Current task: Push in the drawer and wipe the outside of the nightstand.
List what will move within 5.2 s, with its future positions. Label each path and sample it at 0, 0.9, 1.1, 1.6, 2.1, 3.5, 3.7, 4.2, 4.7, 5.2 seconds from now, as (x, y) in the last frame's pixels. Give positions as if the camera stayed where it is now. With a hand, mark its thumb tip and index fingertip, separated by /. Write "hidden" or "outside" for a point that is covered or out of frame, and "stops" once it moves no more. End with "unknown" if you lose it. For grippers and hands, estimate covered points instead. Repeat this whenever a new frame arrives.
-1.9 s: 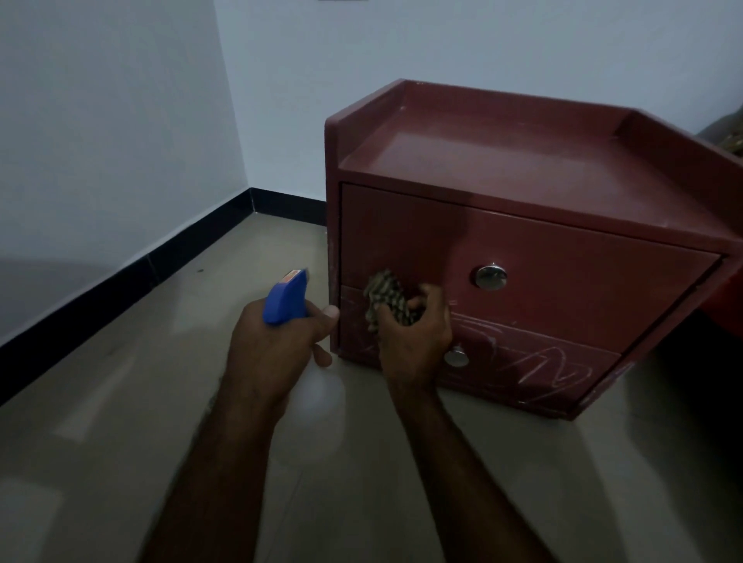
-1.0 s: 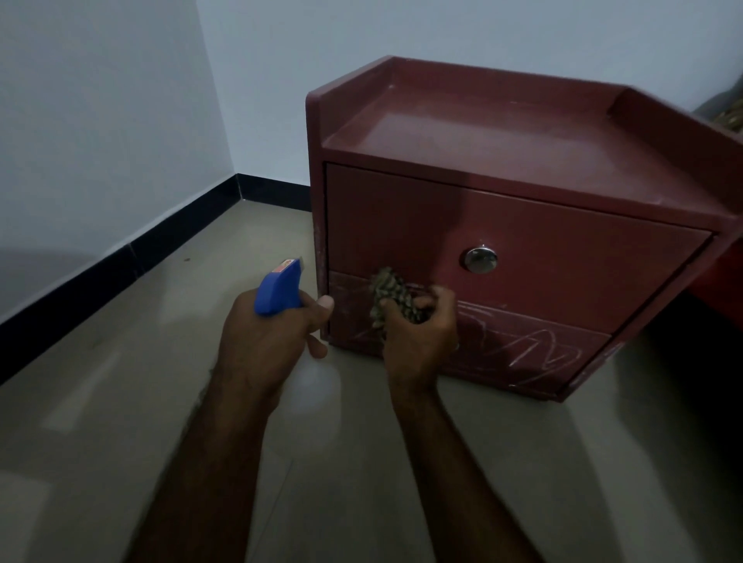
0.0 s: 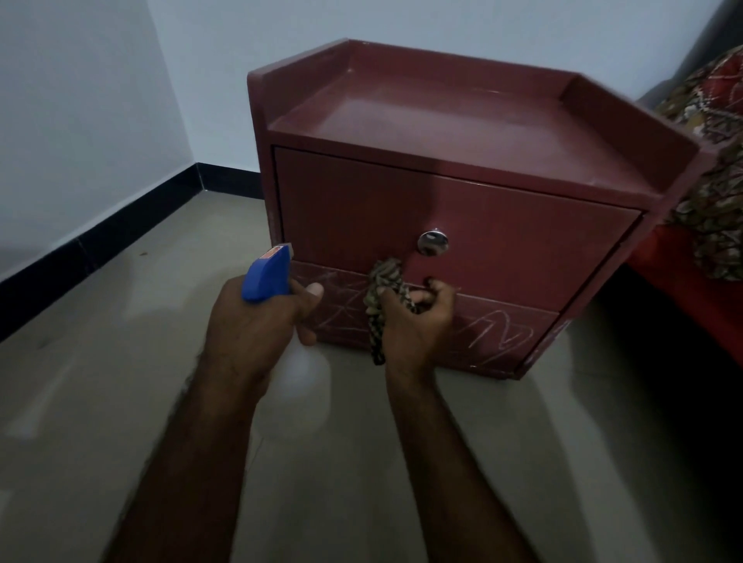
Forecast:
spray bottle with blue nozzle: (293, 353) (360, 372) (366, 376) (372, 371) (351, 359) (331, 341) (340, 339) (319, 337) (300, 332) (313, 334)
checkered cloth: (384, 300) (518, 296) (521, 281) (449, 240) (439, 242) (413, 244) (426, 236) (426, 261) (445, 271) (443, 264)
left hand: (317, 286)/(305, 300) (398, 316)/(383, 324) (411, 322)/(391, 331) (411, 320)/(394, 327) (384, 303)/(371, 307) (358, 276)/(349, 285) (365, 272)/(356, 278) (348, 269)/(348, 264) (330, 270)/(322, 279) (343, 270)/(343, 253)
right hand: (389, 289)/(426, 281) (535, 282)/(581, 290) (531, 270)/(576, 271) (441, 252)/(483, 215) (437, 257)/(473, 212) (445, 263)/(420, 209) (435, 270)/(445, 206) (432, 238)/(465, 254) (433, 267)/(483, 244) (430, 259)/(490, 232)

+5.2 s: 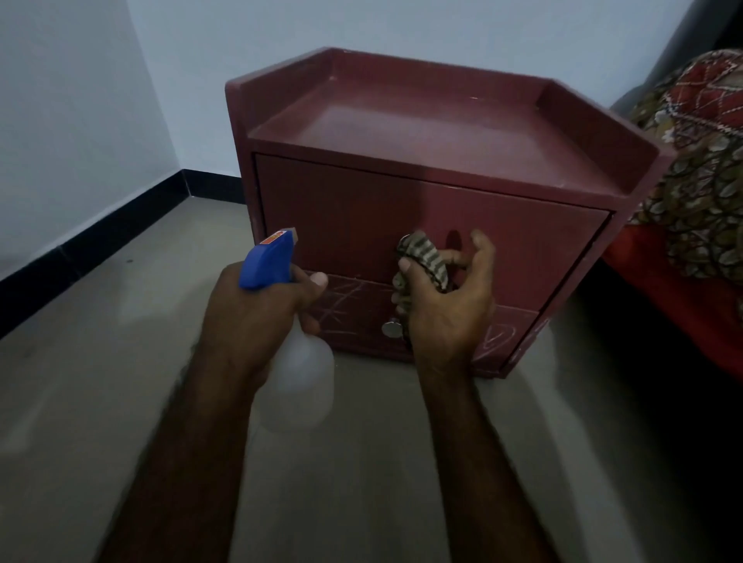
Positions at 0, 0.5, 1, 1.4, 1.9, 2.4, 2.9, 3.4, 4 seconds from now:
spray bottle with blue nozzle: (293, 339) (299, 343) (303, 342) (296, 342) (307, 342) (319, 345) (294, 343) (303, 346) (273, 333)
checkered cloth: (423, 267) (419, 276) (404, 267) (450, 259) (431, 225) (420, 219) (426, 238) (409, 278) (356, 307)
left hand: (323, 275)/(320, 259) (328, 281)/(327, 272) (330, 279)/(327, 271) (322, 279)/(313, 282) (333, 277)/(325, 281) (347, 283)/(346, 287) (321, 279)/(316, 268) (328, 284)/(318, 289) (288, 271)/(278, 283)
right hand: (410, 262)/(468, 235) (420, 249)/(468, 239) (403, 242)/(454, 235) (448, 248)/(493, 233) (430, 229)/(451, 193) (418, 226)/(438, 184) (430, 246)/(460, 216) (425, 264)/(408, 252) (360, 284)/(340, 270)

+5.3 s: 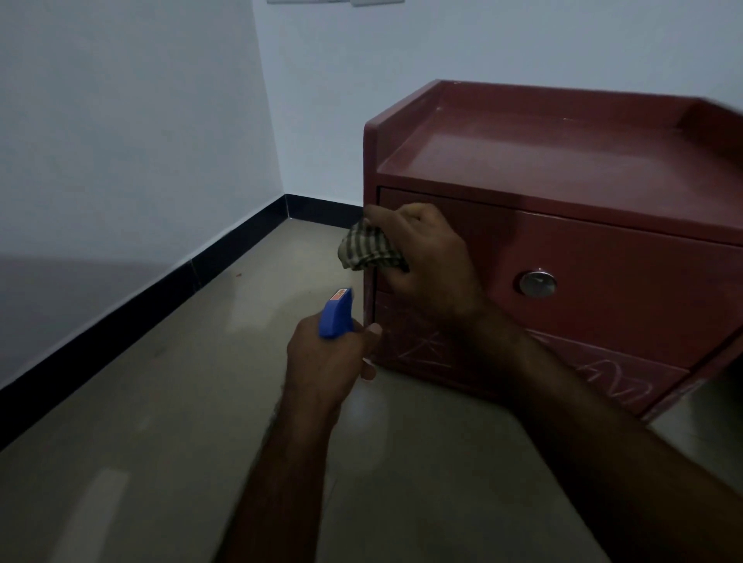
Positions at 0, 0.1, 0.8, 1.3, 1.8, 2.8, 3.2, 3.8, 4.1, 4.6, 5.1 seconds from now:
spray bottle with blue nozzle: (354, 388) (351, 386) (334, 387) (331, 387) (321, 386) (317, 395) (323, 395) (320, 394) (318, 397) (332, 444) (332, 447)
checkered cloth: (367, 247) (368, 253) (357, 263) (354, 300) (359, 307) (370, 322) (374, 351) (367, 321) (366, 317) (388, 315) (389, 312)
left hand: (375, 327)/(365, 333) (373, 326)/(363, 332) (354, 327)/(342, 331) (350, 327)/(338, 328) (342, 325)/(332, 328) (338, 335)/(329, 340) (343, 336)/(334, 340) (338, 334)/(327, 337) (341, 338)/(331, 345) (365, 394)/(349, 391) (360, 391)/(344, 392)
right hand: (388, 259)/(379, 207) (390, 268)/(377, 223) (374, 291)/(365, 248) (372, 316)/(361, 278) (375, 316)/(366, 272) (378, 341)/(377, 293) (378, 313)/(375, 303) (373, 329)/(373, 292) (377, 337)/(362, 316) (408, 326)/(394, 300) (405, 322)/(397, 293)

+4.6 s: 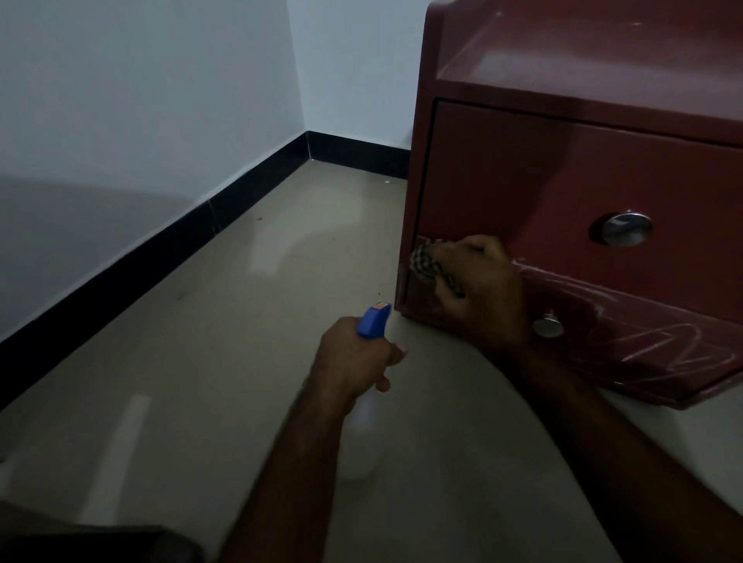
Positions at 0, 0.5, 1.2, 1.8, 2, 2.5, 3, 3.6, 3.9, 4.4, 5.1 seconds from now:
spray bottle with blue nozzle: (365, 397) (364, 400) (357, 388) (352, 384) (351, 384) (348, 384) (354, 381) (404, 403) (445, 409) (487, 434) (561, 456)
checkered cloth: (430, 263) (432, 260) (396, 284) (387, 285) (390, 308) (395, 317) (409, 325) (481, 358) (529, 375) (629, 407) (608, 436)
left hand: (400, 348)/(382, 344) (395, 345)/(377, 345) (388, 334)/(373, 335) (381, 331)/(366, 333) (381, 331)/(365, 333) (379, 332)/(363, 334) (386, 330)/(370, 334) (442, 356)/(424, 359) (483, 363)/(464, 365) (532, 389)/(512, 391) (619, 411)/(592, 405)
right hand: (451, 277)/(438, 247) (449, 272)/(442, 239) (414, 294)/(405, 283) (407, 303)/(394, 290) (409, 313)/(394, 300) (416, 326)/(399, 316) (433, 341)/(418, 332) (500, 367)/(490, 362) (540, 382)/(536, 380) (630, 412)/(640, 394) (613, 413)/(629, 416)

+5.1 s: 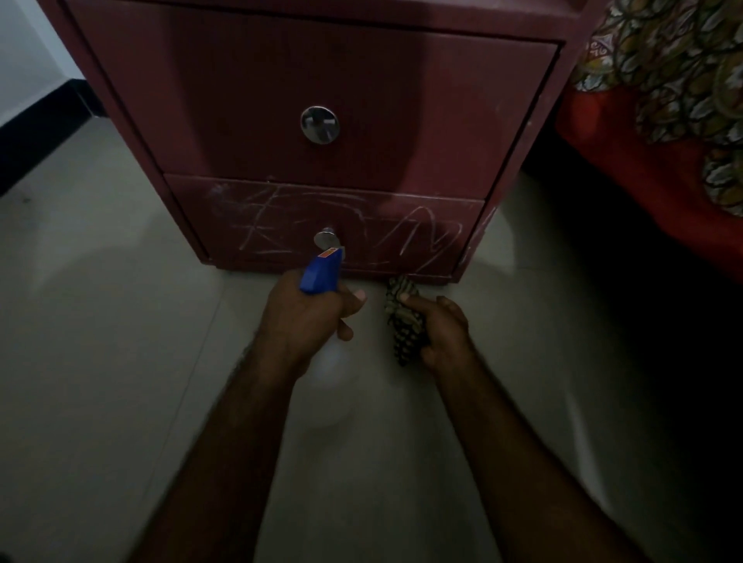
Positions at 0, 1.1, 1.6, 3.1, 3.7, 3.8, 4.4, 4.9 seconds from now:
spray bottle with blue nozzle: (324, 346) (322, 333) (330, 340) (360, 325) (380, 325) (380, 318) (380, 310) (386, 314)
checkered cloth: (405, 320) (419, 304) (456, 302) (482, 244) (489, 215) (490, 213) (511, 175) (517, 179)
left hand: (362, 293)/(347, 296) (362, 285)/(347, 291) (367, 293)/(355, 297) (405, 268)/(386, 273) (431, 262)/(406, 268) (435, 254)/(405, 261) (430, 246)/(402, 258) (440, 250)/(411, 260)
right hand: (399, 300)/(424, 299) (425, 285)/(432, 290) (463, 290)/(458, 285) (492, 235)/(475, 217) (502, 193)/(479, 180) (501, 194)/(477, 181) (527, 159)/(509, 133) (537, 150)/(587, 150)

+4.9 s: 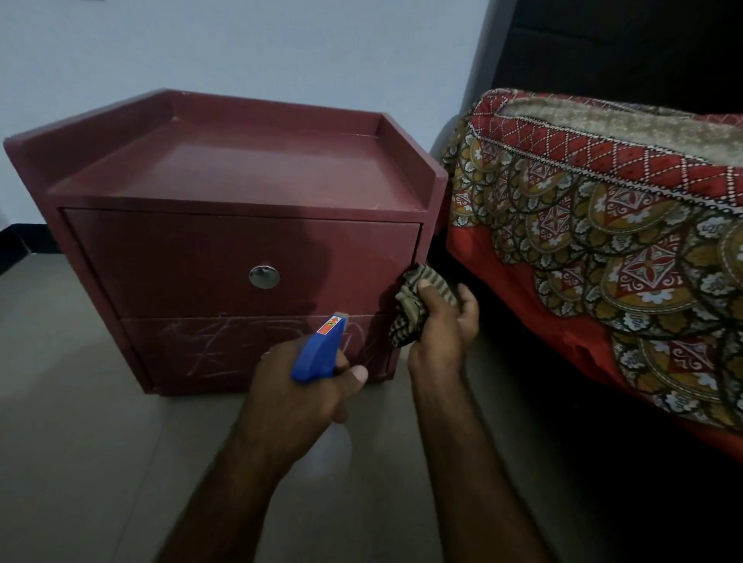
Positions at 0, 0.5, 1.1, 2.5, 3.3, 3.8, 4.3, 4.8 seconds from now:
spray bottle with blue nozzle: (325, 427) (317, 421) (317, 412) (282, 413) (277, 413) (280, 414) (291, 432) (307, 467)
checkered cloth: (416, 302) (431, 247) (422, 253) (326, 243) (400, 290) (350, 287) (402, 365) (424, 386)
left hand: (361, 371)/(341, 381) (348, 368)/(331, 374) (350, 360)/(331, 365) (317, 357)/(301, 368) (311, 358)/(296, 362) (316, 357)/(303, 363) (328, 376)/(311, 380) (340, 414)/(318, 425)
right hand: (424, 284)/(457, 280) (417, 249)/(471, 229) (414, 252)/(464, 226) (321, 237)/(366, 203) (396, 285)/(442, 269) (347, 286)/(383, 261) (405, 344)/(440, 338) (432, 370)/(418, 362)

